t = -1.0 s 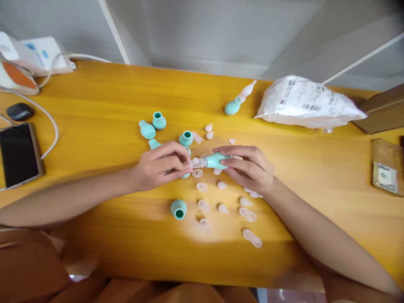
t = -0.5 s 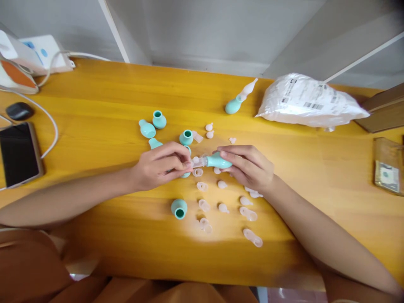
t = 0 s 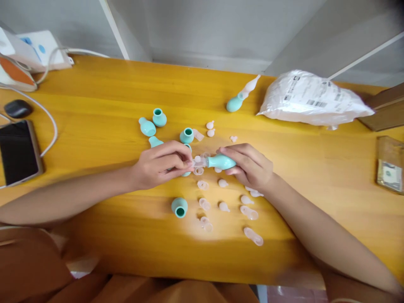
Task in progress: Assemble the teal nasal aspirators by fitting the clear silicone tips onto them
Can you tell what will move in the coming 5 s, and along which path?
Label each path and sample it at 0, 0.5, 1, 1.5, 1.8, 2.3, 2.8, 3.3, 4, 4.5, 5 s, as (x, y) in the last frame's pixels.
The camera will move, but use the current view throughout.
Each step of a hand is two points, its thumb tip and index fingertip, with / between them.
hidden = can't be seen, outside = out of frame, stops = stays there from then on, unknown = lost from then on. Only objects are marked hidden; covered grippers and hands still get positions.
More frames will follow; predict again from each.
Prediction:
teal nasal aspirator with clear tip: (216, 162) (212, 163) (209, 162) (208, 164) (208, 165) (210, 161) (278, 113) (266, 107) (252, 103) stops
left hand: (192, 171)/(183, 174) (192, 169)/(186, 171) (191, 170)/(187, 168) (194, 174)/(184, 170) (193, 174)/(182, 174) (192, 174)/(185, 171) (189, 174)/(184, 176) (187, 174)/(185, 177) (183, 169)/(184, 175) stops
right hand: (223, 173)/(222, 148) (224, 174)/(220, 148) (217, 169)/(220, 158) (221, 167)/(219, 161) (219, 168)/(223, 164) (218, 169)/(219, 160) (255, 122)/(276, 110) (248, 109)/(268, 106) (248, 102)/(250, 100) (243, 105)/(253, 107) (236, 112)/(255, 108)

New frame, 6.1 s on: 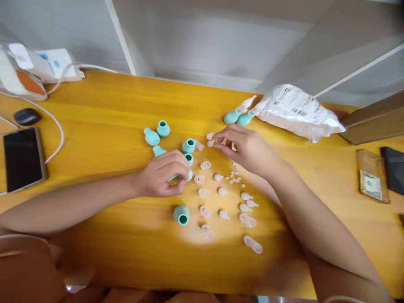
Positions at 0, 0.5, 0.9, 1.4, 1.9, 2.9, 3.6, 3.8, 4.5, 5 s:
pointed translucent silicone tip: (211, 143) (210, 155) (194, 177) (192, 176) (194, 173) stops
left hand: (188, 177)/(189, 181) (193, 181)/(195, 171) (198, 185)/(195, 174) (193, 179)/(195, 175) (194, 176)/(202, 172) (197, 180)/(197, 172) stops
right hand: (215, 145)/(210, 144) (216, 153)/(214, 158) (200, 182)/(198, 185) (231, 177)/(235, 184) (219, 172)/(218, 175) (197, 180)/(200, 172) (202, 177)/(204, 176) (202, 176)/(205, 173) (197, 181)/(199, 175) (201, 177)/(196, 172)

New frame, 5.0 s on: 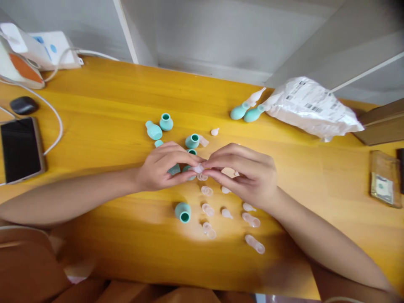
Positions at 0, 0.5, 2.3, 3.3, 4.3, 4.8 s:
pointed translucent silicone tip: (198, 168) (196, 167) (192, 165) (197, 169) (209, 153) hidden
left hand: (198, 176)/(200, 168) (198, 173)/(197, 167) (193, 168)/(201, 163) (199, 177)/(195, 159) (189, 170)/(197, 161) (189, 170)/(197, 162)

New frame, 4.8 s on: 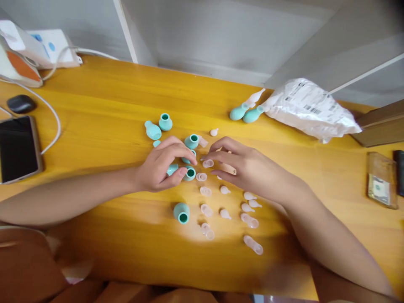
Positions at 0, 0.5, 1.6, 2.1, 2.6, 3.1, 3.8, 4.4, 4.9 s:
clear plastic connector tube: (208, 163) (206, 162) (192, 168) (192, 170) (194, 169) (194, 168) (193, 166) stops
left hand: (188, 170)/(195, 162) (202, 179)/(203, 160) (198, 172)/(197, 166) (200, 175)/(197, 168) (200, 177)/(197, 166) (200, 175)/(197, 166) (199, 178)/(196, 163) stops
right hand: (214, 167)/(204, 164) (214, 169)/(211, 163) (239, 154)/(238, 158) (202, 175)/(202, 173) (200, 174)/(204, 171) (201, 174)/(201, 170) (202, 174)/(196, 165) (203, 174)/(198, 152) (204, 174)/(195, 166)

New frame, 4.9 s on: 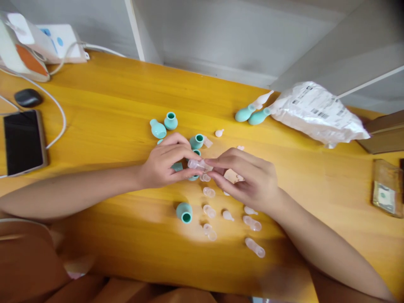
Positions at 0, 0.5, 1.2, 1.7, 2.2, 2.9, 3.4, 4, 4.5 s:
pointed translucent silicone tip: (212, 168) (212, 168) (212, 166) (216, 166) (215, 155) (213, 158) (211, 160) (211, 163) (209, 164)
left hand: (204, 176)/(202, 162) (198, 165)/(200, 159) (197, 165)/(197, 152) (196, 164)/(196, 154) (195, 164)/(196, 155) (199, 166)/(198, 152) (201, 167)/(200, 152) (202, 170)/(205, 160) (200, 170)/(205, 160)
right hand: (210, 174)/(202, 165) (224, 166)/(218, 164) (211, 170)/(207, 168) (216, 169)/(211, 171) (218, 161)/(222, 159) (219, 161)/(221, 168) (219, 164)/(221, 173) (218, 165)/(212, 168) (218, 169)/(210, 169)

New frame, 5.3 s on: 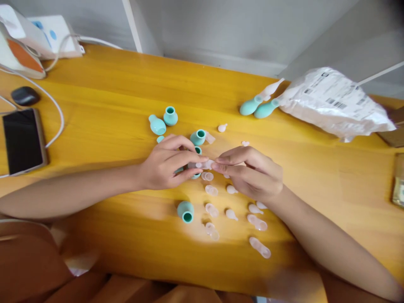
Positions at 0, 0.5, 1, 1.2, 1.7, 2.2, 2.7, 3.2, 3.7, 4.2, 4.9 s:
pointed translucent silicone tip: (210, 164) (209, 164) (210, 164) (210, 164) (213, 165) (213, 167) (209, 167) (208, 167) (215, 165) (222, 143) (219, 149)
clear plastic connector tube: (199, 165) (199, 165) (199, 166) (199, 166) (198, 167) (199, 167) (198, 169) (197, 168) (200, 167) (211, 145) (206, 151)
left hand: (200, 169)/(206, 160) (200, 169)/(205, 160) (201, 169)/(206, 160) (201, 169)/(206, 161) (204, 171)/(203, 162) (204, 172)/(201, 162) (202, 170)/(202, 167) (202, 169)/(199, 167) (206, 171)/(206, 162) (188, 154)/(197, 148) (199, 159)/(200, 150)
right hand: (219, 171)/(212, 170) (219, 172)/(218, 174) (217, 175)/(217, 171) (219, 178)/(215, 177) (211, 171)/(205, 161) (209, 173)/(206, 165) (209, 173)/(203, 171) (206, 171)/(203, 170) (209, 170)/(210, 164) (222, 147)/(220, 141) (214, 153)/(214, 147)

